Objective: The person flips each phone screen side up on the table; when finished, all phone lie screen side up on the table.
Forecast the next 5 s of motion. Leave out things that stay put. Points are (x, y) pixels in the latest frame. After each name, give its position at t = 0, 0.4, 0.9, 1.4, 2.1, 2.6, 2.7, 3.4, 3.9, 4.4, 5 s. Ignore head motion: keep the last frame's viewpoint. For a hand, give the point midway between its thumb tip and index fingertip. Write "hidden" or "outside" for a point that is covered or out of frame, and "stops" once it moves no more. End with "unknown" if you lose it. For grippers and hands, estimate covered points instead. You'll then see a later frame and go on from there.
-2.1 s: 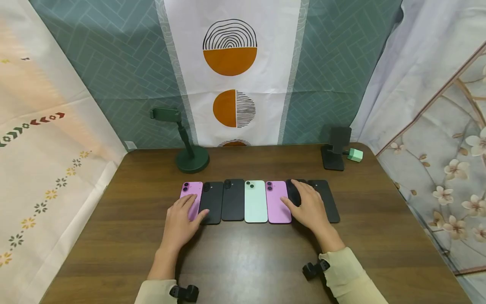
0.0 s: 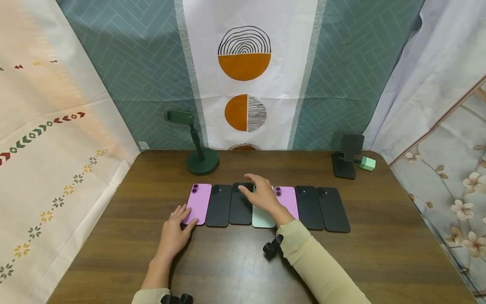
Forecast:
left hand: (192, 215) (192, 215) (192, 215) (191, 216) (192, 217) (192, 216) (191, 215) (195, 214) (198, 212) (201, 210) (187, 208)
right hand: (240, 182) (231, 181) (222, 182) (211, 186) (205, 188) (205, 184) (205, 184) (203, 183) (204, 184) (205, 186) (202, 188)

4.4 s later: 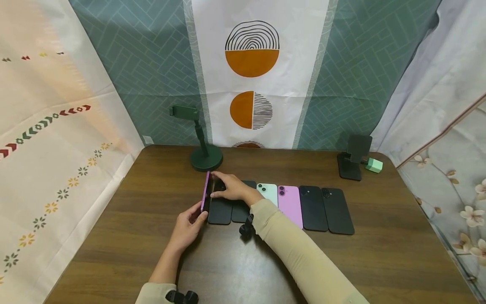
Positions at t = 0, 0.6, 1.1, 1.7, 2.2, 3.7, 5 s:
pink phone: (207, 194) (200, 196) (196, 197) stops
left hand: (204, 207) (190, 205) (187, 208) (185, 209) (193, 208) (223, 217) (222, 209)
right hand: (208, 183) (205, 184) (203, 185) (201, 184) (214, 181) (229, 185) (226, 181)

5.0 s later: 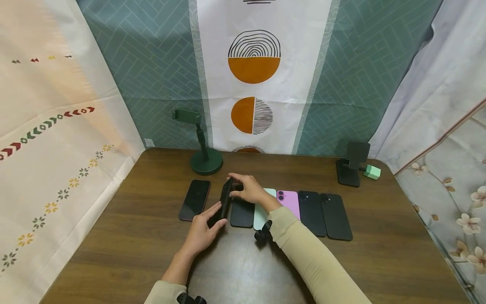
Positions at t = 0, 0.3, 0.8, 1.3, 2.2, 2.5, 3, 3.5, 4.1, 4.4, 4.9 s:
left hand: (222, 212) (222, 210) (214, 208) (209, 212) (213, 216) (220, 215) (234, 218) (243, 218) (248, 219) stops
right hand: (226, 185) (225, 186) (224, 186) (222, 188) (222, 188) (227, 184) (238, 183) (249, 183) (250, 190) stops

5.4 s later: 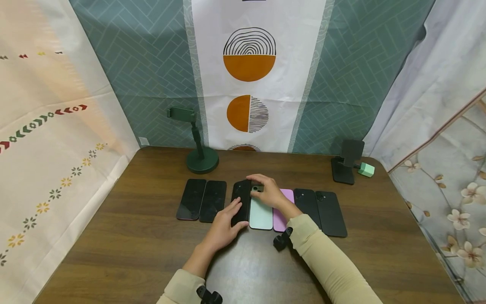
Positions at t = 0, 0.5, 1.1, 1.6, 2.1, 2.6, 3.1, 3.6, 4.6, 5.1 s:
left hand: (243, 213) (242, 210) (239, 207) (231, 208) (232, 215) (230, 216) (240, 213) (250, 216) (267, 222) (268, 222)
right hand: (246, 185) (244, 183) (241, 186) (240, 187) (240, 187) (237, 188) (241, 185) (253, 187) (266, 191) (266, 191)

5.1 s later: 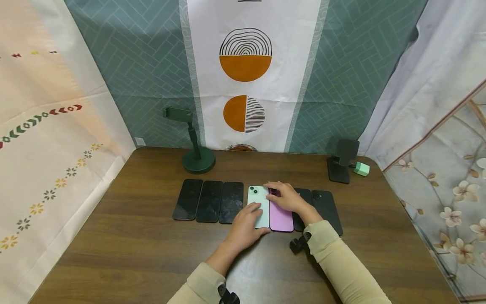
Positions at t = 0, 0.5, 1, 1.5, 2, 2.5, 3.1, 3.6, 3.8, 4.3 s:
left hand: (265, 221) (265, 217) (264, 213) (263, 212) (261, 210) (258, 208) (253, 207) (251, 214) (253, 215) (259, 217)

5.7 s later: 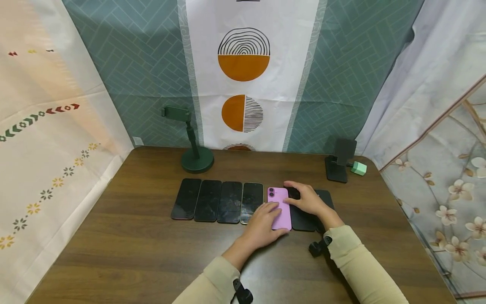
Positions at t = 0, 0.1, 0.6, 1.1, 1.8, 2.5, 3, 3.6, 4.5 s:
left hand: (283, 221) (286, 221) (287, 221) (289, 218) (287, 213) (282, 209) (277, 208) (271, 214) (283, 212)

